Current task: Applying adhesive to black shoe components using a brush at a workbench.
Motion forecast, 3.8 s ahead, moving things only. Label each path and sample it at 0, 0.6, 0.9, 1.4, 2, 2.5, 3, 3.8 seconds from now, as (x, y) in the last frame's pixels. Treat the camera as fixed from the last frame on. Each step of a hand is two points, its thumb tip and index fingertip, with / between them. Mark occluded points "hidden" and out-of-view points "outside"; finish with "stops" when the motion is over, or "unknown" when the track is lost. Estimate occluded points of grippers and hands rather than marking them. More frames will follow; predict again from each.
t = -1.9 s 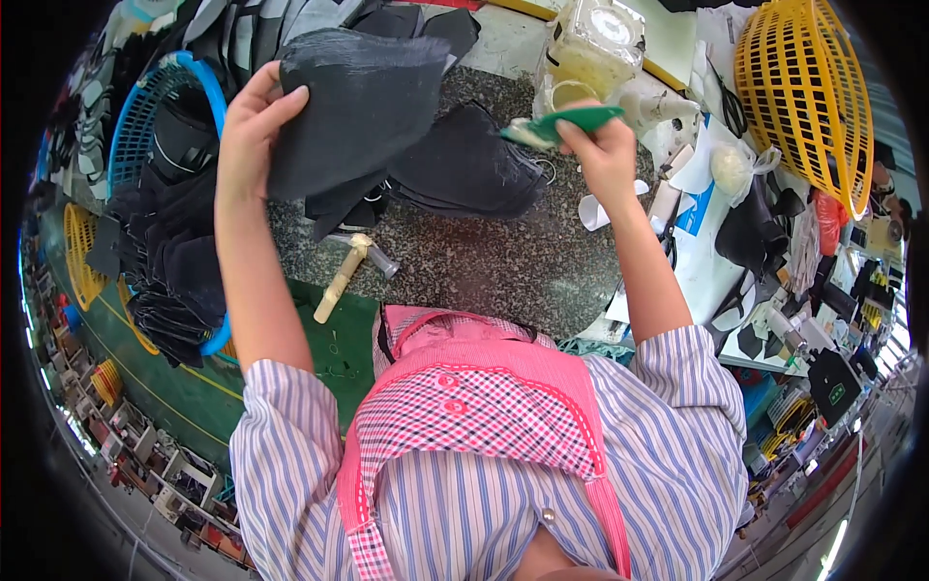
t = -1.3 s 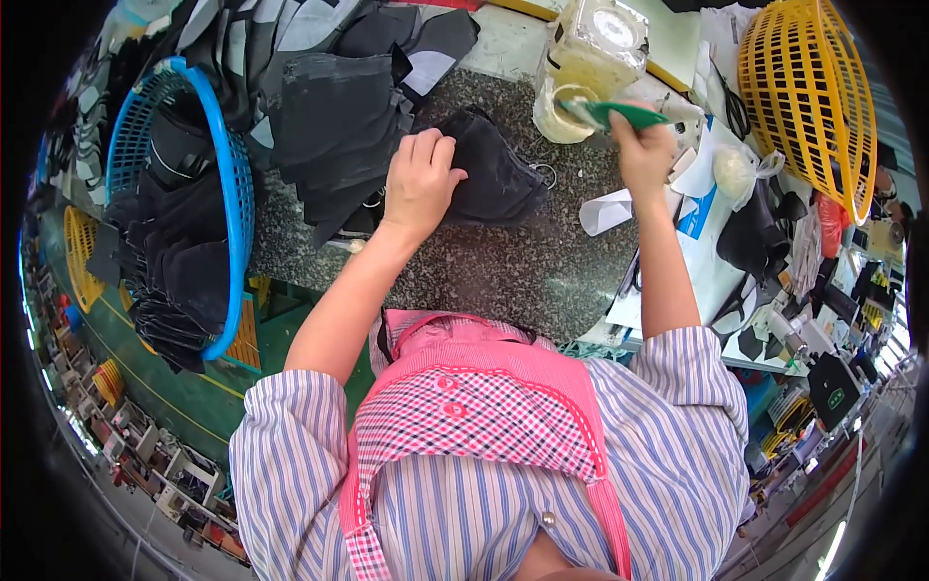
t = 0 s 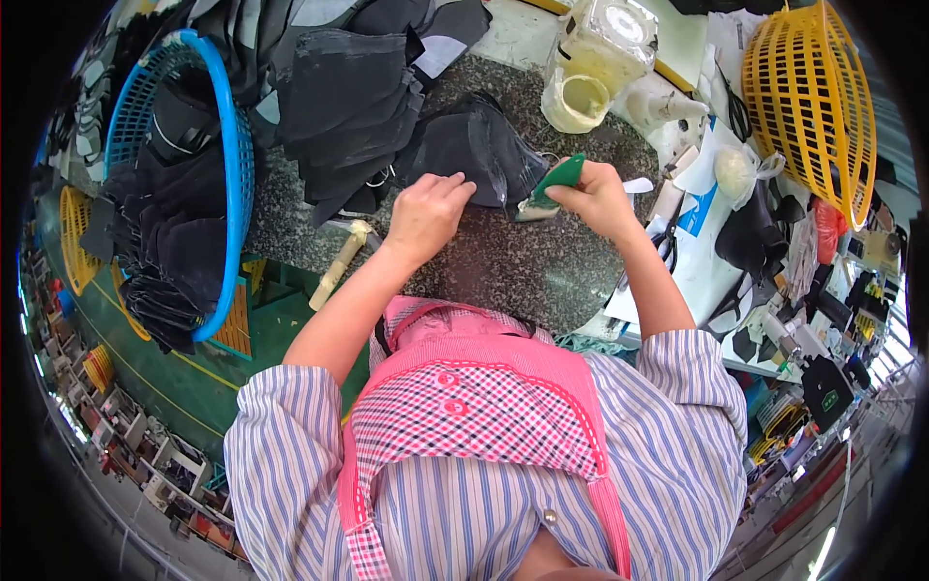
green glue brush: (552, 187) (536, 95) (550, 130) (656, 114) (597, 155) (556, 179) (571, 172) (606, 127)
black shoe panel: (462, 157) (334, 69) (342, 77) stops
black shoe panel: hidden (475, 155) (475, 155) (493, 158) (476, 188) (494, 210) (455, 180) (397, 134)
left hand: (461, 201)/(470, 189) (304, 65)/(294, 49) (469, 167)/(455, 118) (481, 145)/(466, 140) (454, 195)/(457, 182) (449, 242)/(460, 236) (441, 240)/(459, 227) (392, 201)/(398, 191)
right hand: (552, 192)/(549, 185) (541, 97)/(536, 90) (546, 124)/(560, 122) (657, 105)/(650, 113) (591, 147)/(589, 149) (566, 174)/(562, 171) (586, 175)/(569, 160) (631, 132)/(611, 113)

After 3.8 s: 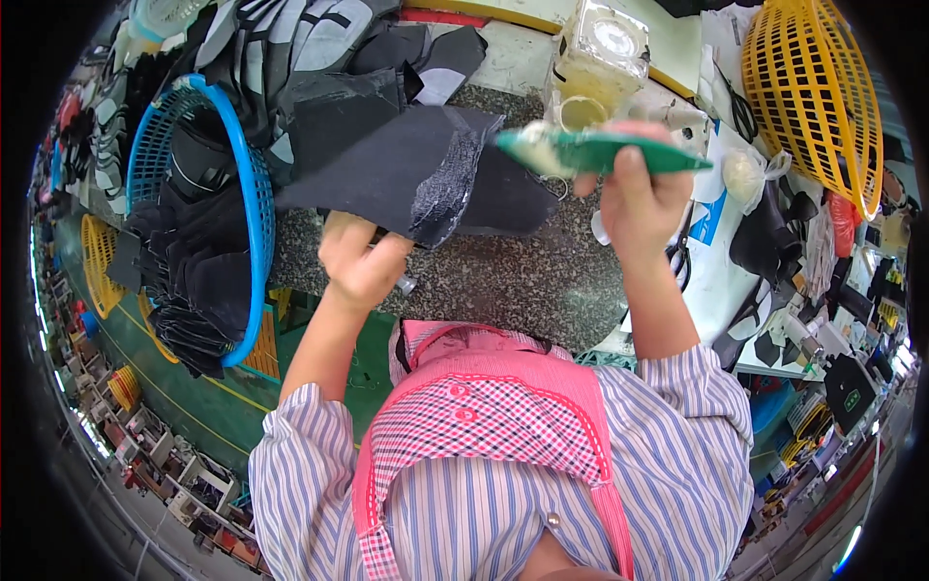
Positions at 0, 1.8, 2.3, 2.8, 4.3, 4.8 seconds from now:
green glue brush: (598, 151) (567, 155) (607, 160) (644, 131) (583, 178) (556, 168)
black shoe panel: (404, 171) (344, 119) (344, 119) (344, 119) (344, 119) hidden
black shoe panel: hidden (501, 188) (496, 175) (490, 187) (477, 178) (351, 107)
left hand: (405, 232)/(409, 223) (491, 200)/(472, 165) (488, 183)/(474, 160) (508, 194)/(491, 169) (455, 180)/(456, 172) (443, 158)/(429, 129)
right hand: (622, 154)/(602, 136) (568, 154)/(566, 148) (612, 160)/(611, 159) (648, 119)/(646, 124) (574, 183)/(570, 179) (562, 165)/(552, 160)

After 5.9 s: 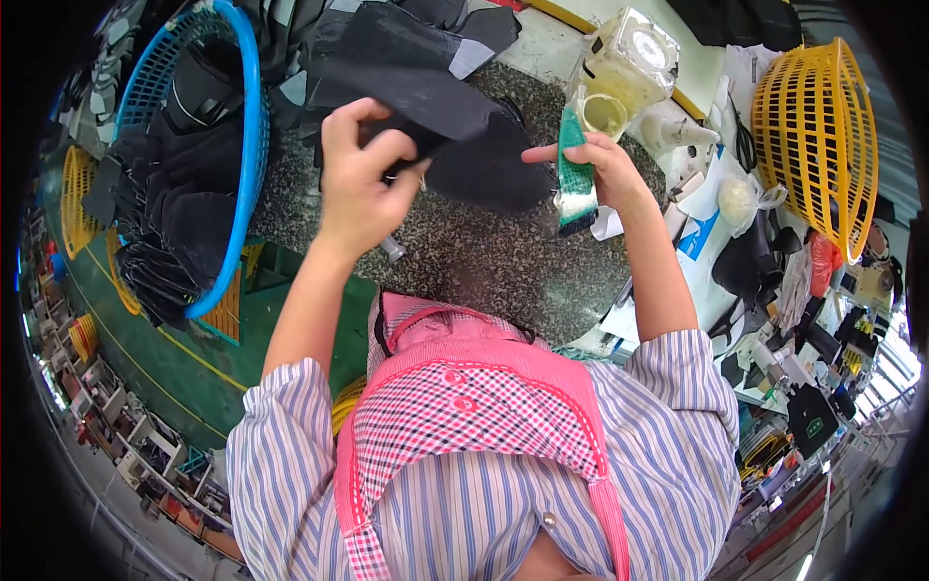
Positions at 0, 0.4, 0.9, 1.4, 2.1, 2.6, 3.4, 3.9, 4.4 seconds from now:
green glue brush: (575, 171) (618, 140) (509, 100) (513, 99) (559, 206) (579, 185) (545, 143) (575, 136) (613, 153)
black shoe panel: (414, 113) (457, 108) (464, 157) (466, 155) (474, 158) (369, 54) stops
black shoe panel: hidden hidden hidden hidden hidden (501, 158) (493, 156) (374, 79) (477, 112)
left hand: (412, 168)/(407, 158) (459, 141)/(450, 153) (465, 206)/(470, 196) (460, 204)/(469, 198) (444, 172)/(446, 161) (484, 164)/(479, 113) (479, 163)/(477, 153) (418, 124)/(417, 108) (473, 150)/(472, 138)
right hand: (574, 157)/(555, 154) (633, 131)/(625, 128) (506, 120)/(509, 110) (509, 104)/(516, 102) (560, 198)/(557, 194) (582, 186)/(579, 177) (547, 146)/(532, 132) (579, 136)/(559, 135) (619, 150)/(609, 135)

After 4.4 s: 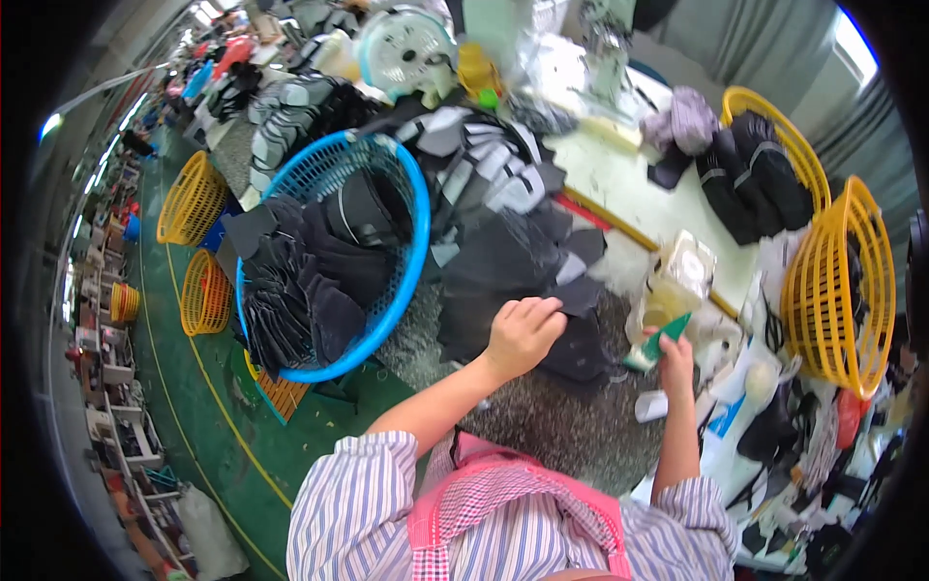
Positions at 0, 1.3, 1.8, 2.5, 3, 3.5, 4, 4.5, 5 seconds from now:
green glue brush: (658, 343) (612, 370) (691, 331) (650, 322) (623, 312) (616, 319) (628, 344) (608, 352) (666, 325)
black shoe panel: (566, 305) (559, 329) (523, 275) (501, 246) stops
black shoe panel: hidden hidden (572, 341) (572, 341) (572, 341) (572, 341) (578, 339) (535, 359) (558, 322)
left hand: (560, 332)/(561, 323) (553, 370)/(556, 366) (531, 256)/(527, 243) (561, 346)/(562, 308) (560, 341)/(556, 308) (560, 337)/(556, 310) (561, 336)/(567, 311) (514, 351)/(509, 346) (547, 353)/(554, 345)
right hand: (662, 340)/(656, 328) (620, 374)/(619, 372) (685, 332)/(685, 330) (650, 324)/(650, 320) (608, 311)/(624, 303) (610, 323)/(624, 321) (620, 349)/(622, 328) (604, 363)/(592, 333) (663, 325)/(661, 318)

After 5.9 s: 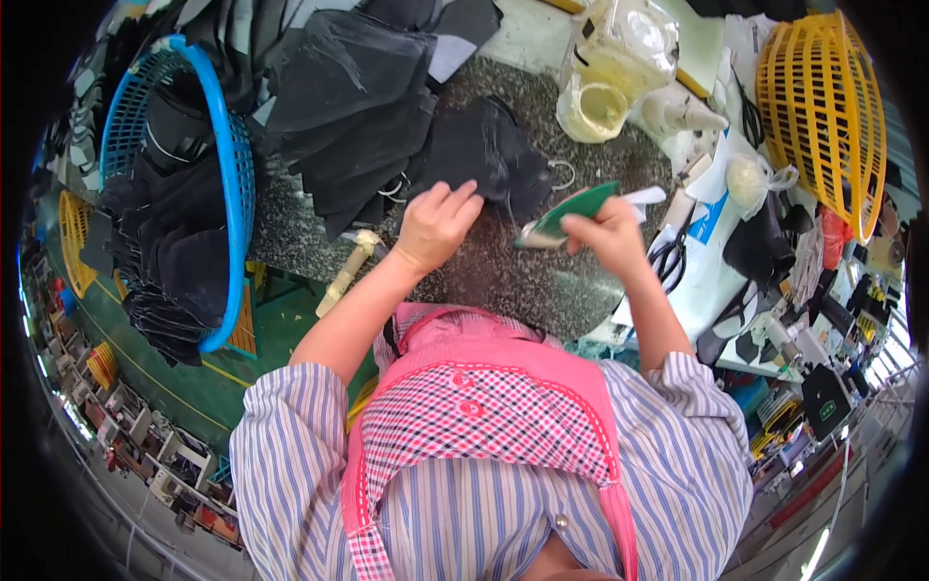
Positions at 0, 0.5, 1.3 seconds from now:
green glue brush: (566, 216) (537, 125) (616, 121)
black shoe panel: (467, 154) (356, 75) (348, 80)
left hand: (469, 213)/(475, 204) (419, 101)/(411, 56) (474, 205)/(474, 192)
right hand: (566, 209)/(560, 204) (546, 137)/(537, 124) (620, 130)/(617, 116)

